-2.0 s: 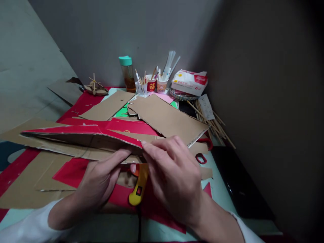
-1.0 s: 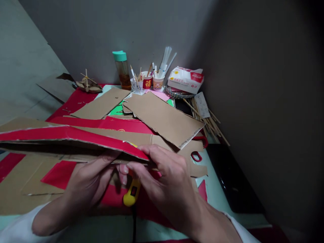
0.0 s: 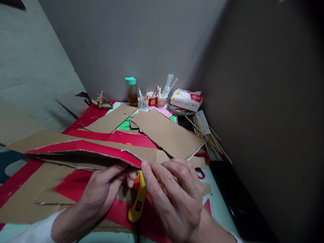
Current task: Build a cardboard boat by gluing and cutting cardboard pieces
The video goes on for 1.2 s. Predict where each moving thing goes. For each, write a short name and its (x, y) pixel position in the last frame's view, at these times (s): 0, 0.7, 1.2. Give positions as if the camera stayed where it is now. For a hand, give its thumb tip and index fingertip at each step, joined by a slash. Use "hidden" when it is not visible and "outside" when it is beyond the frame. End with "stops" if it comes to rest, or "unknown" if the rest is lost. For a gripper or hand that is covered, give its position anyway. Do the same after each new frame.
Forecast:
red cardboard boat hull: (84, 153) (80, 161) (54, 150)
left hand: (134, 167)/(131, 171) (136, 167)/(133, 152) (122, 157)/(116, 163)
right hand: (157, 188)/(142, 165) (145, 174)/(138, 164) (145, 175)/(137, 164)

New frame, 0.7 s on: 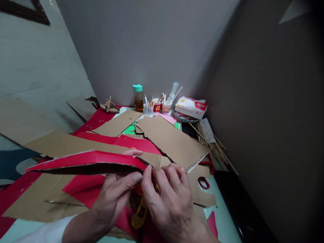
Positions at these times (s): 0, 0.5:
red cardboard boat hull: (91, 163) (72, 152)
left hand: (142, 172)/(139, 156) (129, 161)/(123, 167)

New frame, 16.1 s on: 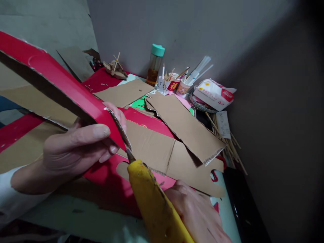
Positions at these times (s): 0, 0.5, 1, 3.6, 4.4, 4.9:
red cardboard boat hull: (53, 84) (49, 80) (69, 83) (61, 142) (125, 159) (192, 177)
left hand: (107, 130)/(115, 125) (104, 127)/(100, 108) (112, 115)/(112, 118) (139, 157)/(131, 157) (138, 148)/(140, 134) (200, 160)/(224, 144)

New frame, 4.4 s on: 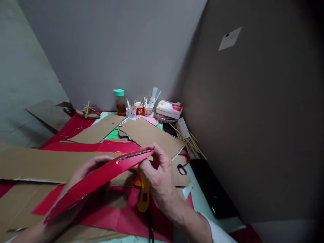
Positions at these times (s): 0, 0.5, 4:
red cardboard boat hull: (96, 181) (136, 173) (133, 188)
left hand: (111, 171)/(112, 160) (138, 161)/(142, 148) (127, 181)/(140, 167)
right hand: (138, 160)/(139, 158) (153, 163)/(147, 155) (142, 177)/(135, 172)

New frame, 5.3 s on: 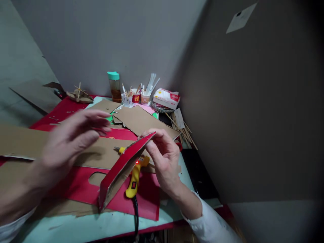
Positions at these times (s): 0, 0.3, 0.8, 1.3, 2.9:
red cardboard boat hull: (124, 169) (126, 164) (121, 149) (121, 159) (125, 155)
left hand: (90, 128)/(98, 114) (125, 162)/(143, 137) (125, 154)/(130, 128) (121, 154)/(134, 142) (95, 132)/(113, 116)
right hand: (146, 140)/(143, 137) (147, 139)/(144, 136) (131, 147)/(130, 153) (124, 156)/(130, 168) (137, 140)/(137, 154)

